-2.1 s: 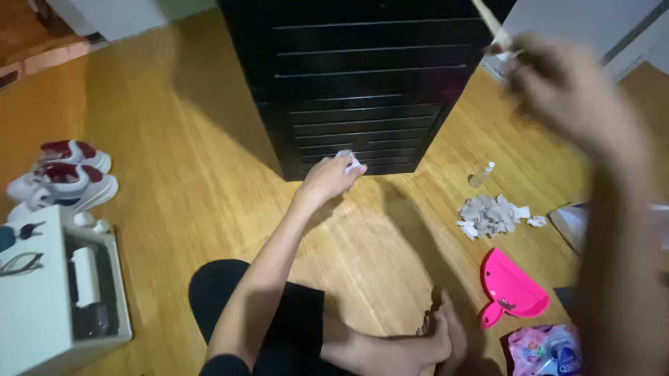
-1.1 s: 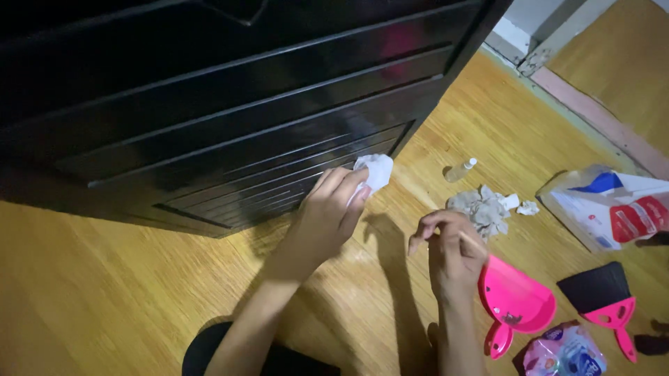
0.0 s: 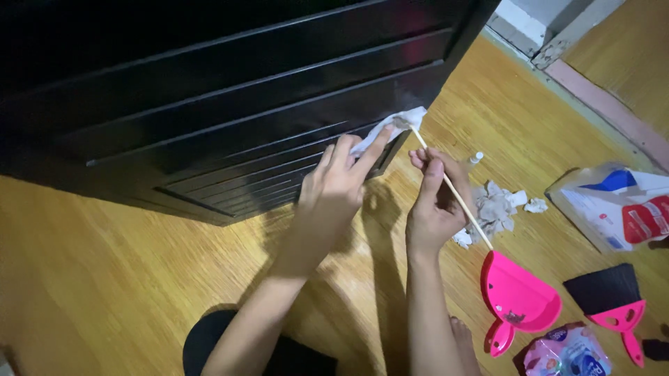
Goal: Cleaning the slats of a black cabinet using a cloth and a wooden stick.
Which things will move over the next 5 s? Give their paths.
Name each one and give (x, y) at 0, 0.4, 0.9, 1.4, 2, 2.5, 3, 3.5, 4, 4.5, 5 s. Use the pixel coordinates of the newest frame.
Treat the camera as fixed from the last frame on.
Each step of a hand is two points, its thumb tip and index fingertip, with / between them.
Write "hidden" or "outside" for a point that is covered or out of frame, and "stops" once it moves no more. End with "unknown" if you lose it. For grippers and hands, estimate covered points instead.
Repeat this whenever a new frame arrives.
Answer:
white cloth wipe: (389, 127) (375, 136) (352, 146) (317, 172) (299, 174) (351, 154) (212, 191) (272, 171) (233, 179) (236, 166) (241, 164)
thin wooden stick: (452, 188) (414, 203) (409, 210) (388, 218) (418, 198) (422, 193) (323, 225) (343, 200) (354, 215) (309, 207) (307, 207)
left hand: (353, 169)/(388, 127) (344, 173)/(353, 153) (320, 187)/(320, 172) (272, 208)/(272, 193) (229, 197)/(222, 186) (291, 203)/(300, 188) (150, 220)/(154, 223) (271, 178)/(259, 168) (238, 188)/(224, 186) (237, 180)/(223, 173) (237, 184)/(225, 165)
right hand: (439, 162)/(434, 152) (407, 175)/(405, 166) (394, 183)/(391, 176) (373, 195)/(371, 186) (401, 174)/(395, 170) (419, 176)/(420, 158) (308, 202)/(305, 193) (324, 183)/(317, 173) (341, 203)/(336, 191) (283, 191)/(274, 183) (292, 192)/(286, 185)

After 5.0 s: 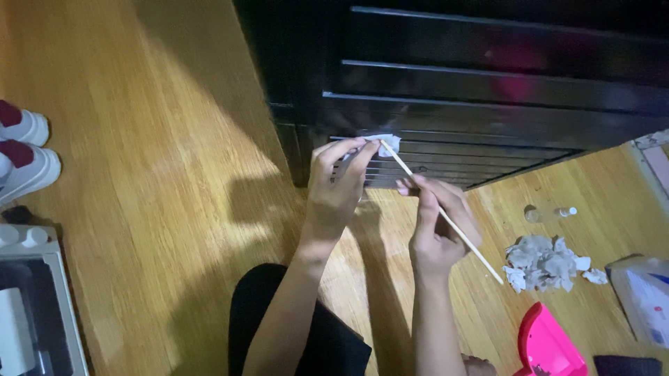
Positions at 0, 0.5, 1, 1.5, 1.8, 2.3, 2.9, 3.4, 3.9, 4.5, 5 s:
white cloth wipe: (385, 145) (377, 146) (389, 146) (393, 145) (400, 144) (399, 146) (384, 148) (421, 163) (322, 167) stops
thin wooden stick: (441, 211) (460, 198) (478, 199) (481, 198) (484, 208) (471, 206) (461, 207) (519, 214) (413, 198) (406, 196) (401, 195)
left hand: (363, 161)/(375, 142) (361, 157)/(368, 146) (377, 160)/(387, 145) (385, 161)/(394, 145) (382, 160)/(398, 143) (391, 160)/(401, 143) (383, 158)/(378, 150) (378, 177)/(365, 165) (242, 145)/(236, 145) (255, 146)/(237, 142) (259, 149)/(249, 145)
right hand: (431, 191)/(424, 181) (445, 178)/(435, 169) (463, 184)/(452, 176) (463, 177)/(449, 171) (473, 190)/(460, 181) (457, 184)/(446, 175) (450, 183)/(441, 177) (512, 193)/(499, 183) (393, 171)/(385, 166) (387, 175)/(381, 168) (382, 173)/(374, 167)

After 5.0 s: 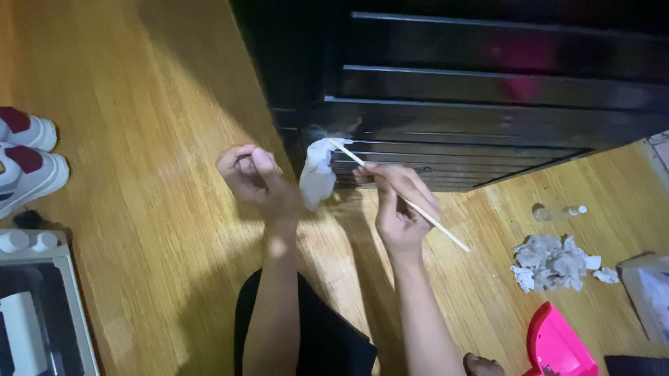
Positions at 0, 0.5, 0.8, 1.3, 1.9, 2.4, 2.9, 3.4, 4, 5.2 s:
white cloth wipe: (318, 170) (418, 175) (441, 168) (444, 151) (434, 152) (444, 173) (521, 181) (520, 179) (443, 166) (393, 172)
thin wooden stick: (399, 195) (531, 210) (513, 211) (519, 224) (502, 216) (529, 221) (620, 227) (616, 227) (511, 219) (474, 217)
left hand: (257, 151)/(248, 148) (259, 151)/(253, 152) (397, 188)/(382, 183) (438, 189)/(439, 152) (428, 181)/(434, 149) (416, 179)/(417, 171) (403, 179)/(401, 174) (401, 181)/(398, 176) (375, 174)/(365, 175) (306, 159)/(296, 161)
right hand: (380, 174)/(372, 168) (521, 189)/(507, 179) (508, 193)/(497, 183) (511, 206)/(502, 194) (494, 190)/(485, 181) (524, 198)/(517, 187) (620, 205)/(604, 193) (614, 207)/(601, 193) (499, 194)/(489, 185) (464, 197)/(453, 185)

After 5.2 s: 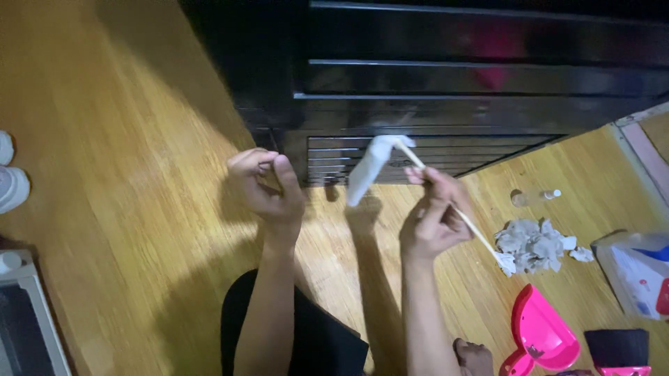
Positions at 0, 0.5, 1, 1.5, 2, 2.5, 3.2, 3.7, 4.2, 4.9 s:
white cloth wipe: (371, 164) (297, 157) (405, 169) (497, 160) (305, 156) (303, 154) (296, 170) (298, 179) (297, 184) (298, 187)
thin wooden stick: (453, 205) (374, 202) (510, 212) (562, 215) (392, 189) (364, 203) (357, 208) (352, 213) stops
left hand: (282, 155)/(272, 158) (267, 154)/(257, 156) (271, 156)/(262, 160) (275, 157)/(264, 157) (290, 161)/(281, 157) (305, 176)/(293, 181) (275, 175)/(283, 174) (259, 176)/(272, 176) (250, 175)/(268, 176) (246, 171)/(265, 174)
right hand: (442, 185)/(431, 174) (354, 179)/(349, 172) (499, 184)/(487, 175) (557, 188)/(541, 179) (369, 160)/(359, 156) (338, 174)/(334, 169) (336, 184)/(330, 179) (335, 193)/(328, 186) (329, 199)/(324, 191) (336, 199)/(329, 190)

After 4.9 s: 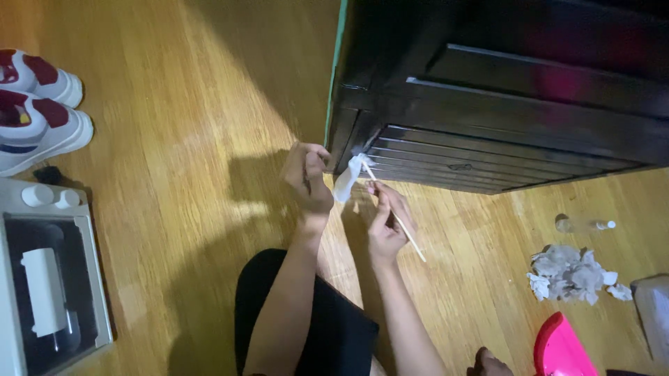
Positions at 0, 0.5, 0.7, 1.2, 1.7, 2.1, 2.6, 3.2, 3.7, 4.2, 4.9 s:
white cloth wipe: (349, 176) (359, 166) (354, 171) (350, 187) (354, 190) (352, 188) (354, 183) (350, 188) (352, 189) (356, 186) (357, 182)
thin wooden stick: (394, 212) (418, 210) (404, 208) (384, 215) (393, 215) (384, 217) (381, 210) (383, 215) (381, 211) (386, 211) (389, 213)
left hand: (311, 151)/(324, 158) (307, 147)/(323, 159) (305, 145)/(323, 158) (315, 146)/(330, 162) (343, 179)/(342, 181) (344, 181)/(344, 178) (347, 181)/(341, 177) (337, 186)/(335, 179) (341, 183)/(341, 179) (348, 180)/(351, 178) (364, 192)/(362, 185)
right hand: (385, 195)/(380, 184) (404, 185)/(398, 176) (394, 191)/(388, 181) (373, 199)/(369, 193) (381, 203)/(375, 197) (368, 199)/(365, 193) (368, 195)/(365, 189) (373, 197)/(368, 190) (371, 198)/(367, 191) (374, 196)/(367, 188) (376, 199)/(372, 191)

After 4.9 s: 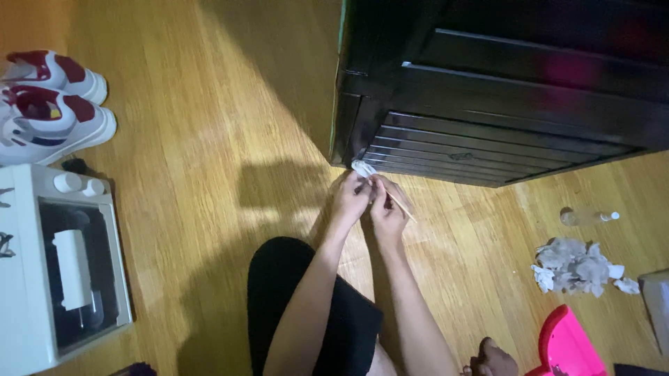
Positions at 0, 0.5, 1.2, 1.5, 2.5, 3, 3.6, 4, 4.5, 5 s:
white cloth wipe: (363, 170) (361, 168) (360, 167) (362, 167) (369, 156) (389, 142) (566, 168) (614, 158) (645, 147) (645, 160)
thin wooden stick: (393, 198) (388, 193) (404, 187) (402, 189) (430, 182) (500, 172) (654, 226) (656, 224) outside (664, 227)
left hand: (370, 181)/(369, 174) (364, 179)/(360, 176) (346, 171)/(354, 170) (346, 168)/(352, 165) (338, 163)/(351, 164) (337, 161)/(351, 156) (368, 164)/(373, 164) (578, 189)/(609, 163) (611, 171)/(648, 146) (596, 194)/(643, 155)
right hand: (381, 184)/(376, 177) (376, 179)/(372, 173) (388, 173)/(385, 164) (386, 177)/(384, 168) (410, 160)/(403, 151) (487, 146)/(473, 138) (668, 205)/(646, 187) (660, 199)/(646, 184) outside (667, 194)/(666, 183)

